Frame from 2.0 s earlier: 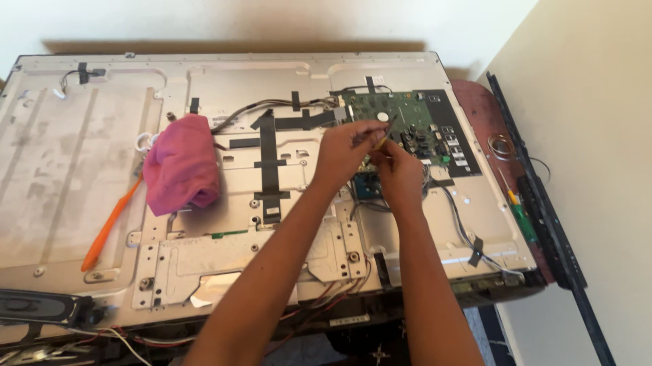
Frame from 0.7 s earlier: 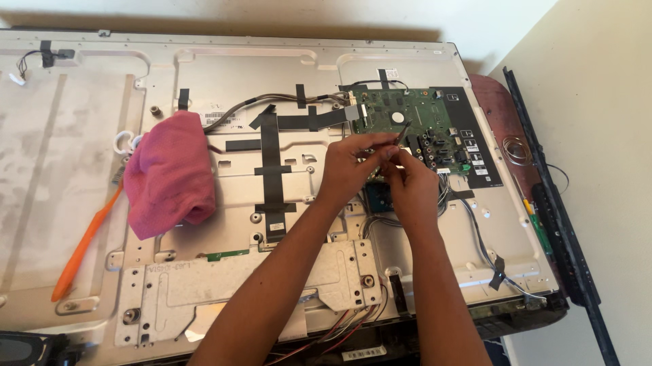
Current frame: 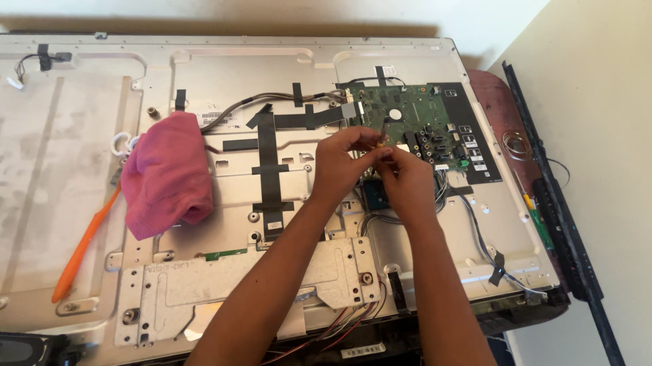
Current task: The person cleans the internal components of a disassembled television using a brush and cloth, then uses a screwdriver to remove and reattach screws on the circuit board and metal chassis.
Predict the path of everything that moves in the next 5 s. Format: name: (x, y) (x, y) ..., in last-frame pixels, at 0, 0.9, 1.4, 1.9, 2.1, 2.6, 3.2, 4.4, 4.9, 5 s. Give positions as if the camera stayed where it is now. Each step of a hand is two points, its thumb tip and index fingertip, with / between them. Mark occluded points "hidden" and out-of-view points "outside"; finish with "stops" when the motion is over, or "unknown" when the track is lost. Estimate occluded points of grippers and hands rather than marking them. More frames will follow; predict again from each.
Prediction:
small yellow precision screwdriver: (380, 145) (396, 142) (391, 139) hidden hidden hidden (400, 125) (354, 138) (360, 133) (361, 139)
left hand: (388, 151)/(381, 136) (392, 149)/(395, 131) (394, 144)/(400, 125) (416, 113)/(397, 133) (411, 108)/(381, 142) (402, 100)/(389, 131) (427, 121)/(404, 140) (375, 136)/(383, 125) (369, 134)/(376, 119) (373, 137)/(376, 120)
right hand: (378, 160)/(378, 149) (378, 156)/(383, 154) (379, 160)/(378, 155) (382, 155)/(384, 159) (376, 162)/(379, 156) (379, 160)/(379, 150) (376, 163)/(382, 159) (404, 147)/(408, 134) (408, 144)/(406, 128) (399, 145)/(397, 126)

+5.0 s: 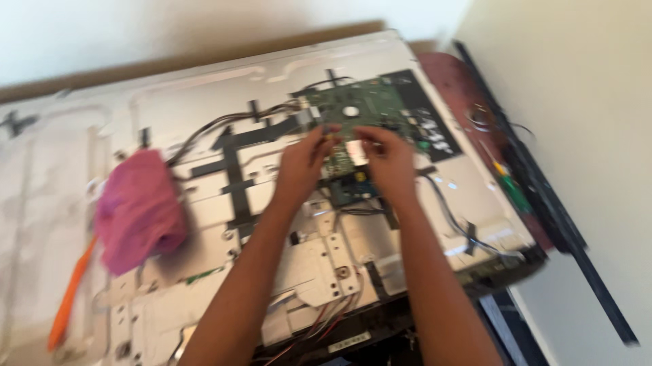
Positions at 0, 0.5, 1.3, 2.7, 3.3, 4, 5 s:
small yellow precision screwdriver: (320, 143) (253, 161) (217, 213) (203, 227) stops
green-handled screwdriver: (507, 182) (507, 182) (507, 174) (353, 133) (347, 134) hidden hidden
left hand: (331, 140)/(333, 124) (253, 167)/(251, 155) (219, 215)/(215, 206) (333, 158)/(337, 149) (332, 160)/(336, 152) (351, 91)/(362, 81) (342, 68)/(356, 107)
right hand: (359, 143)/(354, 125) (407, 141)/(390, 112) (507, 182)/(518, 177) (346, 139)/(348, 132) (339, 143)/(342, 134) (342, 156)/(349, 148) (342, 161)/(346, 157)

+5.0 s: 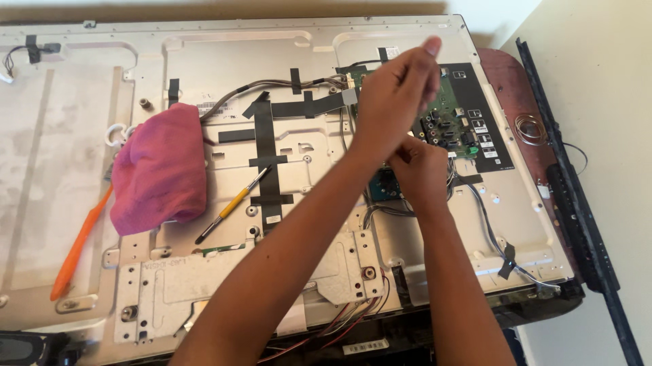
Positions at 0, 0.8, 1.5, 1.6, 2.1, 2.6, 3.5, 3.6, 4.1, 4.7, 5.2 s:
green-handled screwdriver: hidden hidden (398, 127) (395, 125) (421, 127) (423, 125) (420, 124) (416, 115) (407, 108) (396, 108) (400, 125)
left hand: (433, 48)/(432, 97) (433, 57)/(422, 112) (411, 133)/(435, 103) (413, 130)/(424, 102) (425, 119)/(449, 83) (427, 131)/(452, 96) (432, 132)/(462, 97) (435, 129)/(446, 92) (437, 120)/(426, 88) (419, 96)/(416, 107) (434, 63)/(417, 119)
right hand: (387, 153)/(392, 150) (383, 155)/(392, 150) (380, 158)/(380, 150) (379, 158)/(379, 150) (397, 149)/(401, 144) (401, 150)/(403, 147) (392, 145)/(397, 141) (390, 146)/(394, 140) (380, 159)/(383, 148) (386, 155)/(391, 158) (373, 157)/(379, 145)

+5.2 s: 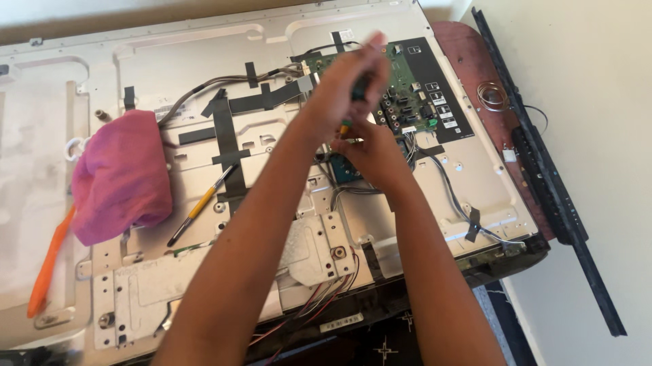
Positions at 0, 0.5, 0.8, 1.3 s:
green-handled screwdriver: (354, 107) (428, 47) outside (357, 7)
left hand: (370, 40)/(365, 98) (304, 67)/(309, 54) (308, 61)/(305, 46) (297, 60)/(300, 52)
right hand: (335, 142)/(340, 130) (403, 76)/(391, 60) (382, 7)/(378, 4) (336, 24)/(334, 22)

